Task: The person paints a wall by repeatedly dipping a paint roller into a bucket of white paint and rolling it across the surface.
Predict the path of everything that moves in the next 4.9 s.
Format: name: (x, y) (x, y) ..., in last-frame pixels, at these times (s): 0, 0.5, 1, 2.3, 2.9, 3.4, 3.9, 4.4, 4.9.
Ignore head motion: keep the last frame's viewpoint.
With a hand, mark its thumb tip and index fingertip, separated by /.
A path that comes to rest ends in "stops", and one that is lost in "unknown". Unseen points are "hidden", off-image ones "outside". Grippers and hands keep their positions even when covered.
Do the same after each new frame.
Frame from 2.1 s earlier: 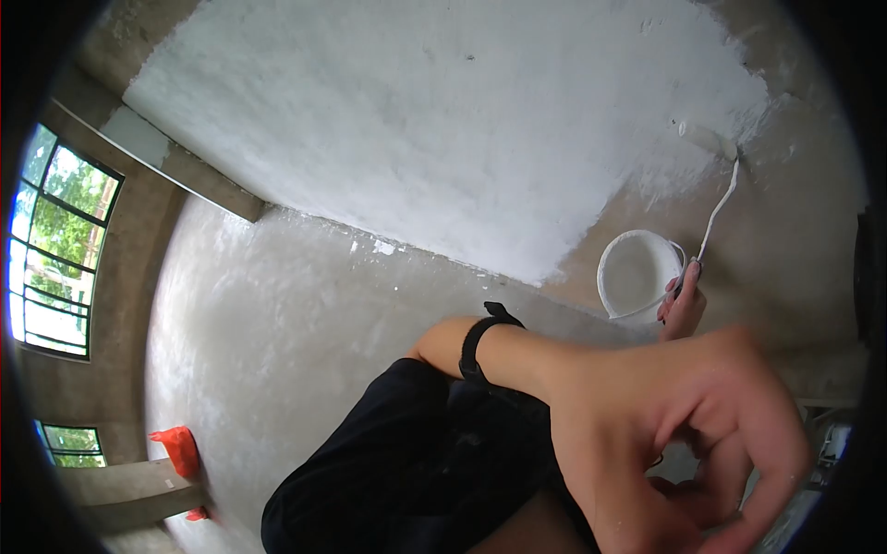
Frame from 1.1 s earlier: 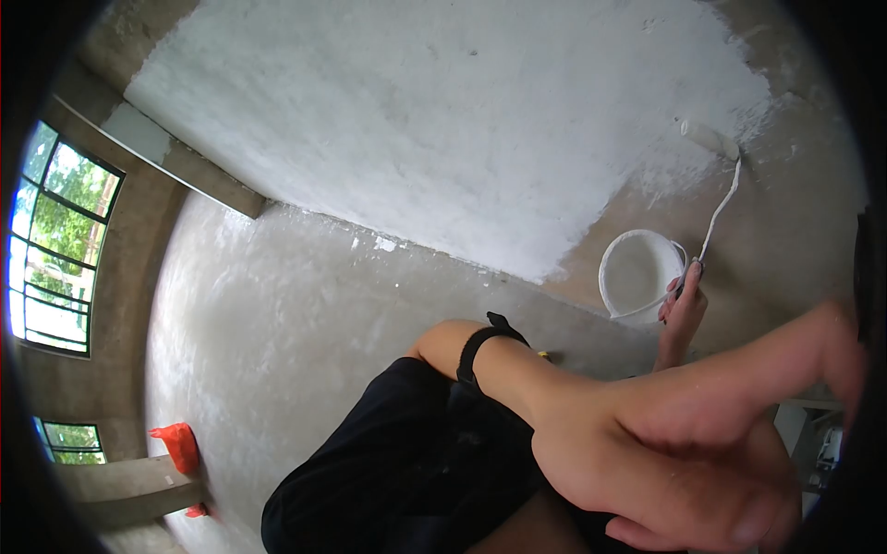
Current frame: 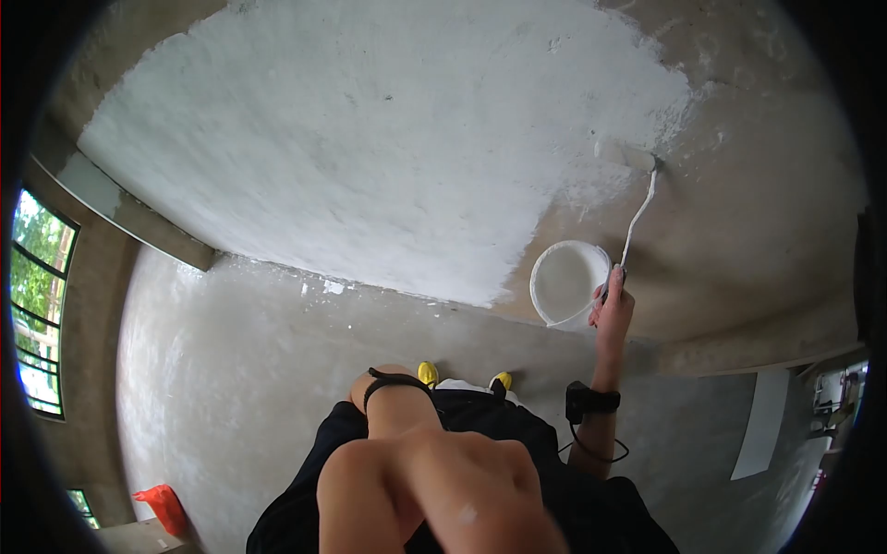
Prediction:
white paint bucket: (570, 284) (578, 279) (557, 310) (569, 305) (566, 301) (569, 298) (562, 287) (567, 303) (562, 301)

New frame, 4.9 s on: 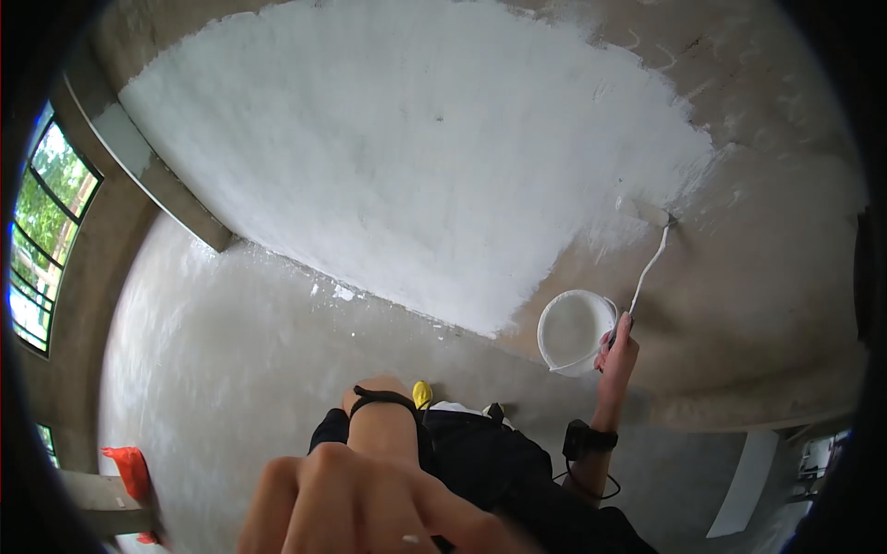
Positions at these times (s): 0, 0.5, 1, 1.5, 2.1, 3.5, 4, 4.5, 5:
paint roller: (657, 255) (654, 258) (650, 260) (638, 271) (642, 292) (636, 262) (622, 241) (642, 265) (632, 268)
white paint bucket: (575, 331) (577, 336) (570, 334) (569, 344) (572, 349) (574, 323) (564, 297) (553, 314) (534, 294)
right hand: (629, 315)/(607, 343) (626, 317)/(604, 345) (619, 320)/(598, 347) (613, 325)/(596, 351) (616, 343)/(595, 366) (611, 312)/(590, 338) (600, 300)/(583, 327) (621, 329)/(608, 356) (617, 333)/(606, 359)

